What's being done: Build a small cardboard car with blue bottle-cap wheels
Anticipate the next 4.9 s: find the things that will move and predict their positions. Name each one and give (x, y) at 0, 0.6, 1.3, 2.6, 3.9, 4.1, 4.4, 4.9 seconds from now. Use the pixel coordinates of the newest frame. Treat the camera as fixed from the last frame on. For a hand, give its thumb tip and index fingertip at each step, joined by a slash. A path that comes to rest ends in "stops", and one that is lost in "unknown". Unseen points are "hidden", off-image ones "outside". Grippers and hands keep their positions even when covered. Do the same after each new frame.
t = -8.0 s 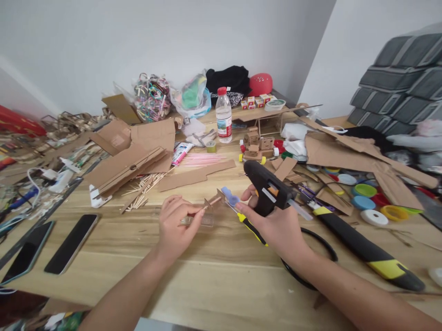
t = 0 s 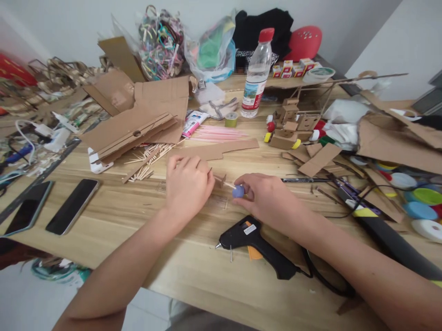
wooden stick axle with cardboard bracket: (220, 181) (224, 184) (223, 189) (226, 186) (227, 183) (226, 183) (229, 185) hidden
blue bottle cap: (238, 192) (226, 192) (220, 193) (230, 190) (233, 189) (234, 188) (235, 188) (238, 189)
left hand: (205, 168)/(206, 176) (206, 171)/(210, 181) (204, 173)/(210, 191) (211, 176)/(212, 182) (213, 182)/(226, 176) (209, 180)/(219, 175) (217, 182)/(230, 175) (232, 187)/(239, 184)

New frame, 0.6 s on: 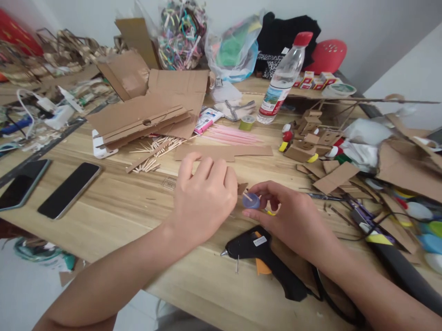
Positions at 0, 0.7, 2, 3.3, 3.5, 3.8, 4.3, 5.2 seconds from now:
blue bottle cap: (251, 200) (246, 201) (251, 198) (251, 196) (252, 196) (253, 196) (258, 197) (263, 195)
left hand: (224, 173)/(224, 184) (223, 175)/(225, 195) (222, 177)/(221, 184) (223, 184)/(237, 180) (218, 181)/(230, 177) (227, 185)/(242, 180) (243, 192)/(249, 191) (247, 187)/(246, 192)
right hand: (243, 207)/(245, 197) (241, 206)/(250, 201) (247, 206)/(247, 199) (250, 201)/(245, 194) stops

